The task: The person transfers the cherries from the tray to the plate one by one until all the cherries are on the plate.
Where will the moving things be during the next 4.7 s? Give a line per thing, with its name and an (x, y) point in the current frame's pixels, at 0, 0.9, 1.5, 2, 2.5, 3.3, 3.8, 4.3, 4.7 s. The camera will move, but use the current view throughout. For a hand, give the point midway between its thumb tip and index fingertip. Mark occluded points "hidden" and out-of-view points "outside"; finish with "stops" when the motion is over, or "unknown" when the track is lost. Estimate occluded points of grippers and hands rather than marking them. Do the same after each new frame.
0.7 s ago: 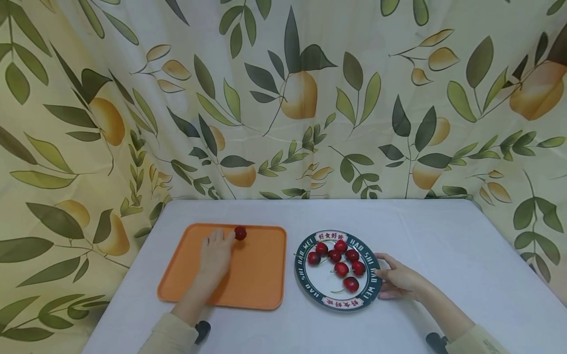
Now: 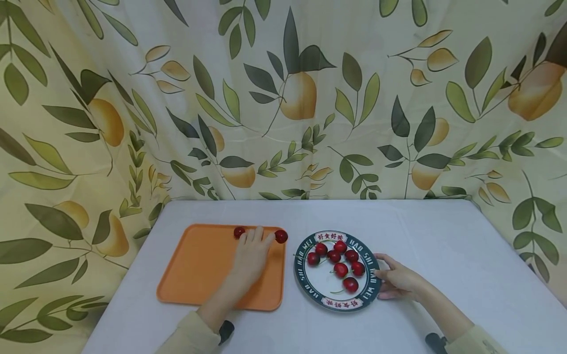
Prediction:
dark red cherry: (281, 236) (319, 260) (324, 267) stops
left hand: (280, 242) (318, 265) (322, 271) (320, 273) (321, 264) (278, 232) (259, 229) (252, 231) (246, 237)

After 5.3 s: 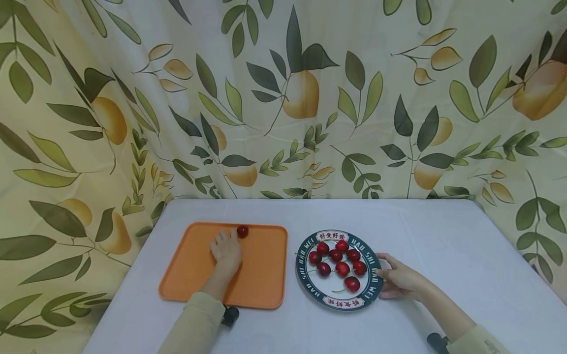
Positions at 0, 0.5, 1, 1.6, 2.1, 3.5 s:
dark red cherry: (243, 231) (250, 225) (267, 222) (298, 234) (320, 249) (333, 279)
left hand: (245, 240) (252, 231) (268, 229) (298, 241) (319, 258) (333, 285)

